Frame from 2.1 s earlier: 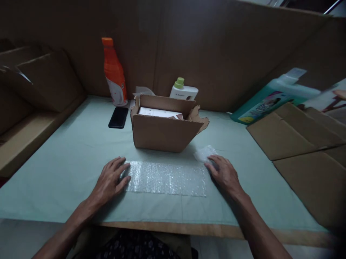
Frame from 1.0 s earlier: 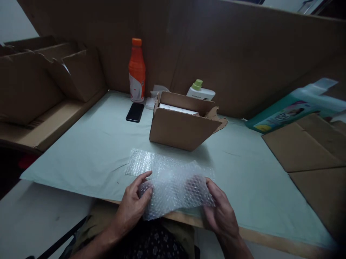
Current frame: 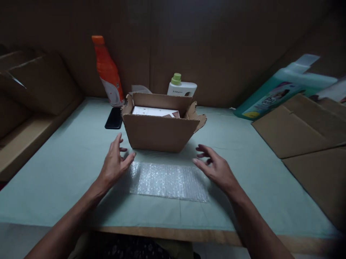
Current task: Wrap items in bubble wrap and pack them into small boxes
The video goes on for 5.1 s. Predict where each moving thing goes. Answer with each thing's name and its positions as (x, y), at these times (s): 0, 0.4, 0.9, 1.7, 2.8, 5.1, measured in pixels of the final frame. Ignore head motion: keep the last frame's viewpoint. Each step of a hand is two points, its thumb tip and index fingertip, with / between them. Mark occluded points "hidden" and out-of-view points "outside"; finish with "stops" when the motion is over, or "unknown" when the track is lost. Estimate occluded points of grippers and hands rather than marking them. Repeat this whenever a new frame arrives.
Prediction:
cardboard box with white carton: (161, 126) (161, 114) (159, 115) (159, 115) (159, 115) (150, 156)
bubble wrap strip: (168, 182) (168, 182) (162, 195) (147, 197) (141, 183) (248, 194)
bubble wrap strip: (170, 182) (170, 182) (163, 194) (147, 199) (141, 184) (248, 194)
left hand: (133, 153)/(122, 133) (142, 133)/(135, 116) (121, 176)/(123, 174) outside/(136, 233) (133, 193)/(134, 178) (121, 173)/(135, 169)
right hand: (195, 158)/(196, 147) (179, 135)/(178, 129) (197, 190)/(200, 194) (162, 235)/(156, 230) (155, 207)/(150, 193) (258, 171)/(232, 156)

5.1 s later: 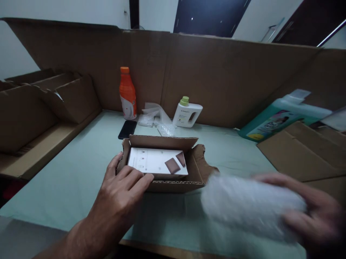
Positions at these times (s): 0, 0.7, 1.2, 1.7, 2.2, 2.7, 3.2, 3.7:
cardboard box with white carton: (165, 167) (162, 167) (157, 167) (160, 167) (189, 163) (122, 173) (52, 135) (23, 121)
bubble wrap strip: (251, 205) (193, 155) (184, 156) (188, 158) (188, 158) (188, 158) (188, 158) hidden
bubble wrap strip: (251, 205) (193, 155) (184, 156) (188, 158) (188, 158) (188, 158) (188, 158) hidden
left hand: (141, 179)/(152, 177) (144, 176)/(152, 176) (144, 174)/(151, 173) (127, 183)/(119, 157) (156, 176)/(151, 155) (97, 206)/(89, 192) (50, 162)/(30, 156) (31, 149)/(1, 139)
right hand: (258, 185)/(237, 173) (186, 152)/(190, 151) (186, 157)/(189, 159) (225, 160)/(221, 156) (199, 185)/(202, 181) (147, 183)/(152, 174) (91, 135)/(93, 122) (59, 138)/(64, 122)

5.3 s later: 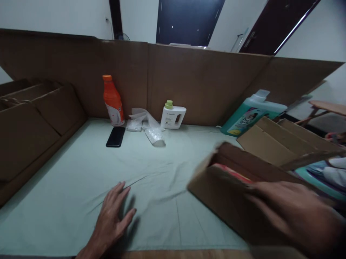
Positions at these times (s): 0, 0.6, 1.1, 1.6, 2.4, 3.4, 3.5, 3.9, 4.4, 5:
cardboard box with red snack bags: (246, 191) (157, 175) (140, 172) (134, 170) (146, 154) (143, 153) (143, 153) (143, 153) (150, 137) (150, 134)
small clear bubble wrap sheet: (156, 137) (156, 137) (155, 136) (190, 156) stops
long layered bubble wrap: (145, 118) (145, 118) (145, 118) (145, 118) (145, 118) (200, 179) (195, 184) (176, 208) (176, 208) (180, 204)
left hand: (131, 207)/(131, 189) (125, 198)/(123, 194) (117, 190)/(113, 188) (117, 194)/(108, 188) (126, 170)/(123, 165) (119, 173)/(110, 161) (117, 177)/(104, 162) (115, 180)/(104, 163) (130, 151)/(130, 141) (170, 203)/(167, 200)
right hand: (242, 193)/(237, 191) (185, 176)/(176, 176) (160, 144)/(158, 140) (215, 186)/(214, 179) (176, 167)/(168, 162) (199, 157)/(199, 159) unknown

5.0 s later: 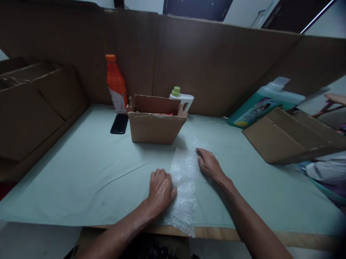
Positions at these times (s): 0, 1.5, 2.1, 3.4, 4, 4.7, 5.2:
long layered bubble wrap: (183, 189) (148, 180) (149, 182) (150, 168) (154, 169) (154, 179) (152, 181)
left hand: (174, 187)/(171, 184) (134, 200)/(140, 180) (119, 185)/(122, 182) (119, 184)/(123, 170) (133, 177)/(138, 164) (136, 168)/(139, 170) (132, 222)/(151, 197)
right hand: (198, 156)/(192, 148) (164, 184)/(158, 173) (169, 170)/(170, 169) (177, 176)/(175, 167) (179, 173)/(172, 172) (171, 191)/(171, 191) (166, 228)/(154, 208)

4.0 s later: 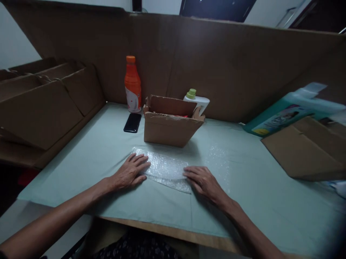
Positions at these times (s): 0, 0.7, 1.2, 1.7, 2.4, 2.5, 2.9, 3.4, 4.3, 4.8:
long layered bubble wrap: (165, 170) (165, 180) (163, 182) (161, 181) (160, 174) (162, 181) (163, 179) (160, 182) (167, 188) (169, 183)
left hand: (144, 175)/(150, 164) (148, 167)/(150, 169) (142, 220)/(162, 198) (151, 226)/(160, 198) (152, 198)/(154, 181) (149, 204)/(158, 191) (154, 188)/(155, 173) (150, 183)/(148, 169) (156, 194)/(159, 169) (163, 191)/(173, 166)
right hand: (192, 177)/(184, 175) (182, 194)/(182, 195) (175, 231)/(165, 209) (170, 205)/(161, 201) (166, 196)/(158, 191) (167, 200)/(159, 194) (168, 198)/(163, 187) (168, 182)/(166, 176) (171, 195)/(168, 170) unknown

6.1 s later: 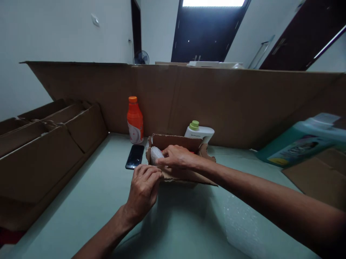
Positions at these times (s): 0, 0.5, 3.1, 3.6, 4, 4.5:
cardboard box with red snack bags: (178, 164) (103, 141) stops
cardboard box with red and white packets: (320, 181) (320, 181) (320, 181) outside (261, 177) (176, 201)
left hand: (159, 177)/(165, 178) (150, 179)/(150, 164) (122, 210)/(121, 191) (123, 225)/(123, 211) (155, 227)/(147, 202) (145, 230)/(137, 209)
right hand: (159, 163)/(163, 166) (175, 157)/(178, 161) (226, 177)/(226, 173) outside outside/(322, 186) (238, 172)/(222, 172)

